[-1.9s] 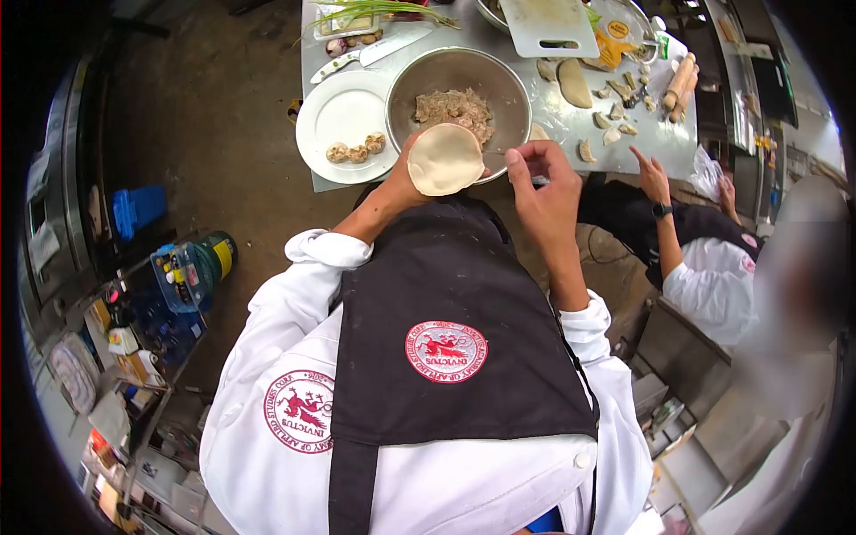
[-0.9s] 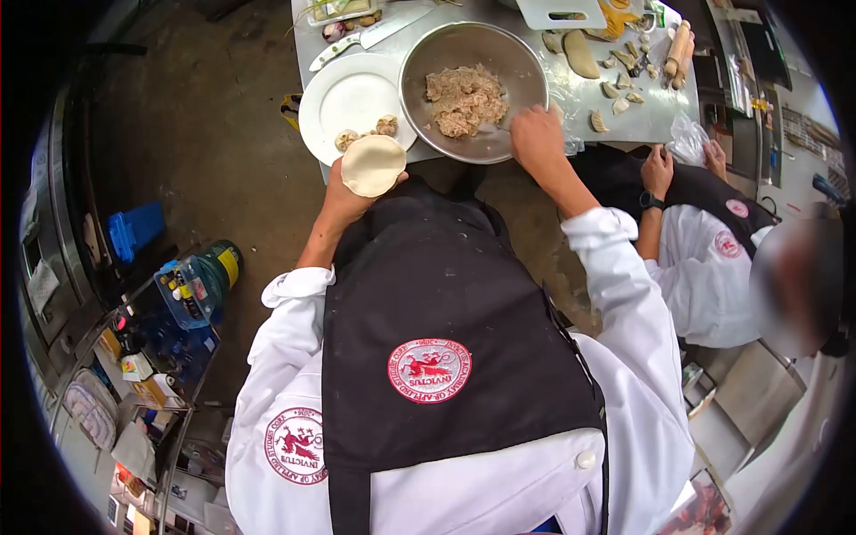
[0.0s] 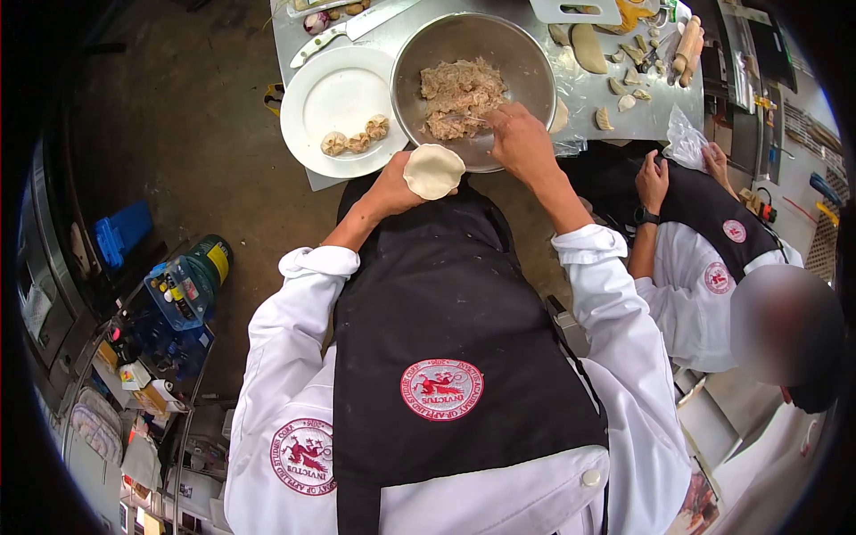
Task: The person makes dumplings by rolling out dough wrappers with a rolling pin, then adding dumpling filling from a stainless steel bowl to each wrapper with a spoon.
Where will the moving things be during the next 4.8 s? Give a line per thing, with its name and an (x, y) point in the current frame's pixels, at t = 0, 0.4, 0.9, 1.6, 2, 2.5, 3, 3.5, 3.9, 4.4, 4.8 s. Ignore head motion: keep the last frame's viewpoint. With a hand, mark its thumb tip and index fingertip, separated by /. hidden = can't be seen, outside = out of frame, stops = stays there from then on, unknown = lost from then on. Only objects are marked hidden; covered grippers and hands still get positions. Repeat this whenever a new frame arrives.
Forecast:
round dumpling wrapper: (433, 171) (437, 168) (438, 163) (439, 163) (436, 170) (426, 169) (453, 147) (480, 152) (484, 165) (476, 154) (486, 181)
metal spoon: (479, 119) (481, 135) (481, 138) (466, 137) (479, 138) (480, 134) (508, 139) (528, 145) (512, 165) (532, 144) (571, 144)
left hand: (454, 193)/(454, 167) (458, 191)/(456, 160) (458, 189)/(457, 160) (457, 188)/(459, 161) (455, 195)/(457, 168) (447, 195)/(446, 165) (489, 178)/(483, 135) (526, 186)/(517, 143) (517, 210)/(521, 161) (506, 200)/(506, 141) (518, 209)/(520, 164)
right hand: (496, 134)/(489, 125) (499, 138)/(500, 133) (499, 141)/(498, 132) (477, 144)/(475, 143) (494, 146)/(493, 144) (496, 137)/(483, 136) (538, 160)/(526, 143) (569, 188)/(560, 154) (568, 179)/(547, 156) (533, 177)/(522, 176) (526, 192)/(549, 195)

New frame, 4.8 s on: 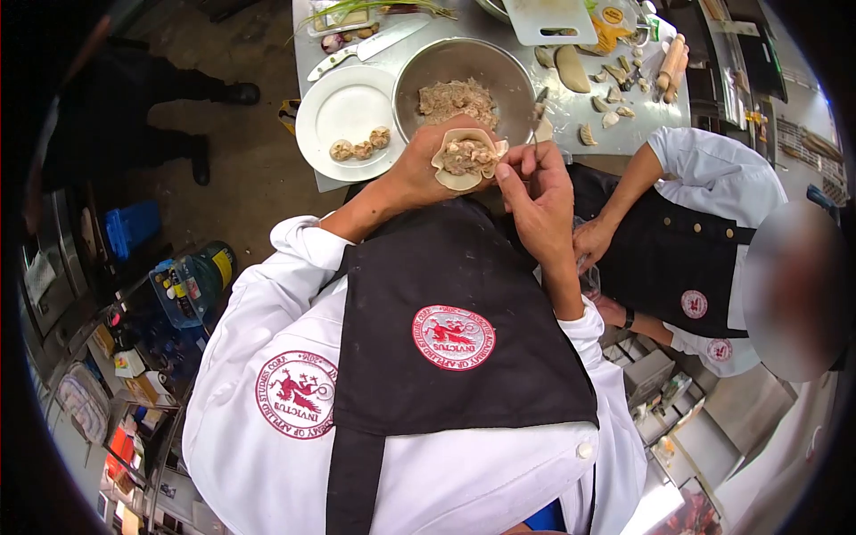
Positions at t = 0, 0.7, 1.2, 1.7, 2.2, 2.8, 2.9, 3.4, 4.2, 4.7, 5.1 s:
round dumpling wrapper: (467, 158) (478, 174) (478, 184) (455, 148) (425, 138) (393, 151) (401, 151) (473, 238) (474, 171) (485, 166) (486, 157)
metal spoon: (536, 123) (535, 168) (535, 188) (524, 152) (511, 141) (492, 125) (525, 137) (541, 237) (544, 153) stops
left hand: (495, 183)/(495, 142) (508, 228)/(522, 159) (505, 229)/(513, 182) (495, 172)/(487, 147) (471, 151)/(453, 130) (451, 145)/(432, 128) (449, 153)/(430, 137) (511, 262)/(504, 235) (511, 205)/(508, 173) (523, 180)/(516, 161) (526, 171)/(513, 151)
right hand: (501, 166)/(522, 168) (506, 198)/(522, 176) (504, 215)/(521, 194) (536, 170)/(533, 163) (500, 150)/(484, 146) (493, 143)/(486, 141) (516, 153)/(504, 156) (543, 228)/(532, 230) (551, 143)/(538, 144) (558, 136)/(548, 138) (542, 138)/(537, 140)

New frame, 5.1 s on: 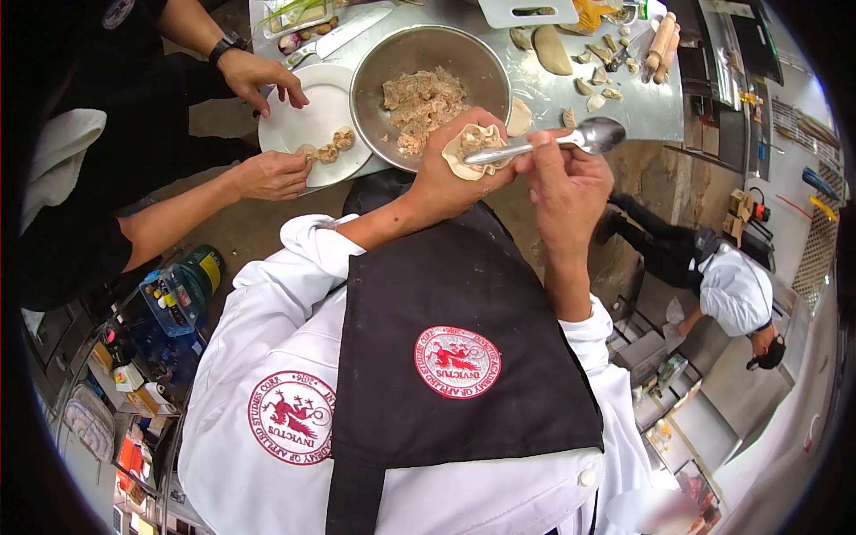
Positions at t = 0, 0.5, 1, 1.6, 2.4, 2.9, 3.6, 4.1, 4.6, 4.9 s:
round dumpling wrapper: (475, 151) (476, 153) (461, 153) (475, 166) (478, 166) (473, 181) (453, 171) (458, 174) (469, 131) (465, 153)
metal spoon: (546, 144) (546, 150) (562, 150) (593, 161) (576, 165) (562, 172) (544, 172) (541, 176) (592, 156) (563, 157)
left hand: (520, 165)/(505, 144) (520, 172)/(509, 138) (511, 164)/(506, 144) (448, 182)/(511, 139) (435, 200)/(522, 180) (443, 230)/(527, 227) (454, 201)/(506, 194) (442, 240)/(488, 221) (521, 160)/(508, 109) (518, 162)/(502, 123)
right hand: (538, 131)/(532, 133) (553, 137)/(540, 136) (572, 142)/(557, 136) (605, 155)/(587, 148) (582, 159)/(568, 153) (569, 162)/(554, 159) (538, 161)/(530, 161) (529, 164)/(527, 160) (611, 151)/(592, 143) (585, 154)/(567, 147)

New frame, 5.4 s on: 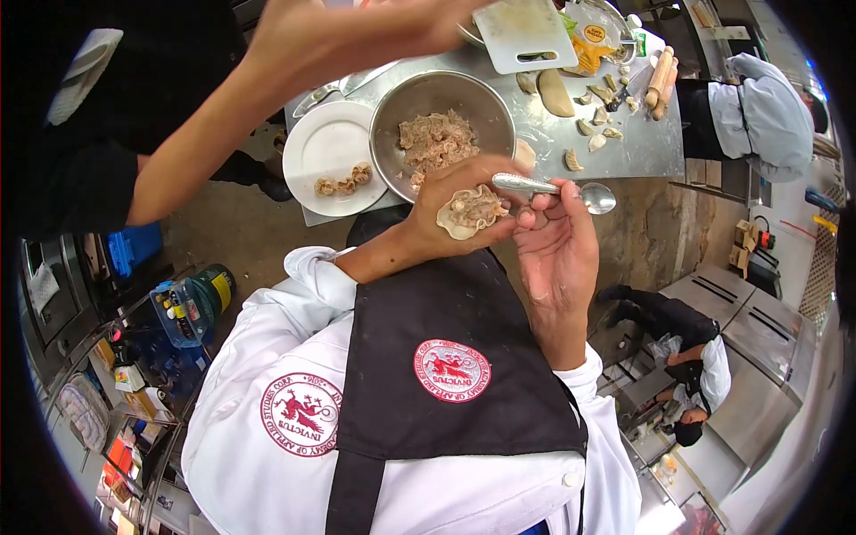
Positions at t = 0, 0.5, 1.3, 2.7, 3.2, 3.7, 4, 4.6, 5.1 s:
round dumpling wrapper: (471, 213) (471, 193) (466, 186) (456, 193) (457, 194) (449, 191) (433, 164) (453, 198) (457, 197)
metal spoon: (554, 190) (569, 191) (545, 174) (529, 191) (522, 189) (540, 187) (542, 180) (552, 195) (532, 194)
left hand: (519, 227)/(520, 170) (518, 213)/(511, 183) (513, 196)/(503, 175) (501, 203)/(489, 185) (501, 205)/(490, 185) (498, 204)/(489, 185) (476, 152)/(476, 154) (502, 217)/(491, 190) (503, 208)/(493, 194)
right hand: (578, 190)/(557, 181) (580, 180)/(562, 176) (535, 162)/(531, 162) (513, 185)/(519, 182) (522, 179)/(520, 179) (541, 172)/(532, 174) (564, 177)/(545, 171) (578, 187)/(552, 188) (530, 190)/(523, 184)

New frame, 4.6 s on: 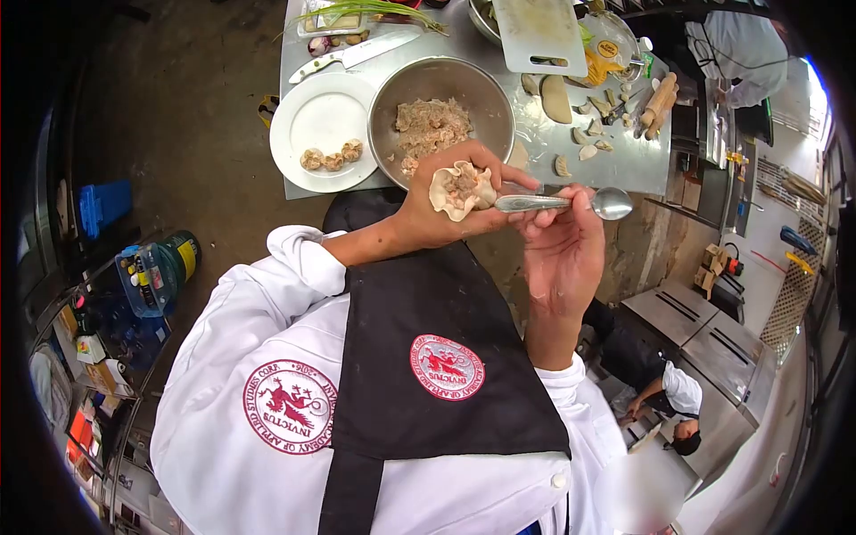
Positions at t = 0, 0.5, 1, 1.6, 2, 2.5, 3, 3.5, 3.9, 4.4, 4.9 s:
round dumpling wrapper: (461, 190) (464, 190) (463, 185) (468, 182) (465, 170) (466, 176) (463, 173) (458, 172) (453, 166) (467, 186) (477, 191)
metal spoon: (563, 203) (551, 201) (536, 201) (545, 192) (546, 186) (543, 191) (547, 180) (554, 193) (540, 180) (558, 182) (556, 198)
left hand: (510, 217)/(502, 187) (510, 207)/(502, 191) (510, 207)/(493, 185) (512, 192)/(496, 174) (510, 186)/(491, 157) (510, 190)/(499, 165) (511, 185)/(498, 164) (505, 177)/(490, 162) (494, 158)/(487, 153) (512, 204)/(525, 170) (514, 196)/(504, 186)
right hand: (589, 200)/(565, 196) (550, 197)/(542, 189) (535, 194)/(524, 189) (544, 183)/(533, 176) (540, 173)/(532, 168) (534, 182)/(534, 177) (552, 170)/(540, 165) (563, 180)/(548, 176) (562, 177)/(549, 174) (584, 176)/(561, 170) (558, 191)/(549, 185)

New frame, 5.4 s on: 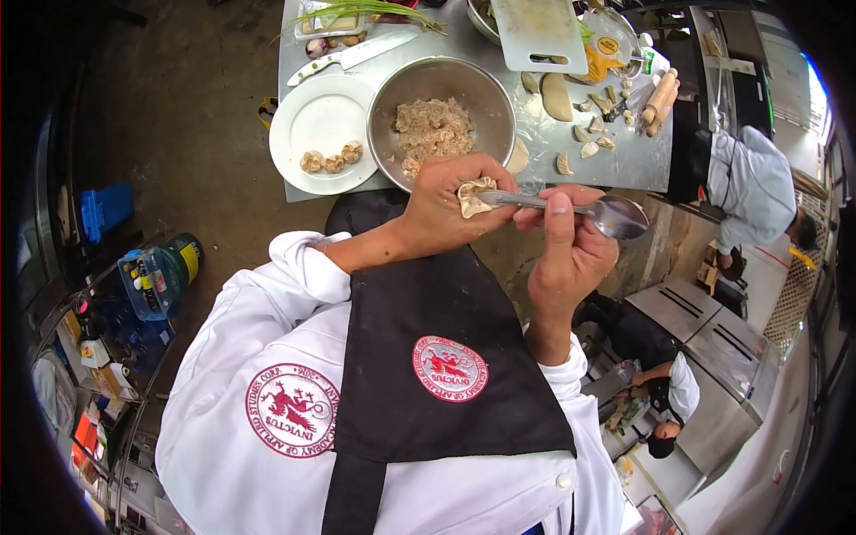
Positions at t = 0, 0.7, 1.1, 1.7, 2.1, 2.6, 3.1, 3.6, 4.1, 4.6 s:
round dumpling wrapper: (476, 197) (472, 191) (470, 194) (507, 177) (477, 170) (466, 176) (468, 182) (469, 183) (469, 179) (468, 161)
metal spoon: (562, 206) (556, 203) (557, 209) (572, 188) (580, 190) (570, 198) (547, 190) (544, 192) (552, 197) (605, 219)
left hand: (513, 209)/(502, 197) (512, 202)/(501, 187) (505, 201)/(496, 186) (516, 199)/(533, 132) (527, 193)/(526, 156) (511, 181)/(499, 173) (507, 193)/(495, 178) (506, 193)/(490, 180) (514, 187)/(493, 173) (510, 178)/(493, 157)
right hand: (561, 198)/(557, 195) (555, 194)/(545, 187) (565, 202)/(549, 198) (595, 192)/(579, 183) (606, 189)/(584, 180) (593, 194)/(565, 184) (555, 182)/(532, 178) (546, 184)/(530, 180) (541, 188)/(531, 187) (625, 225)/(603, 204)

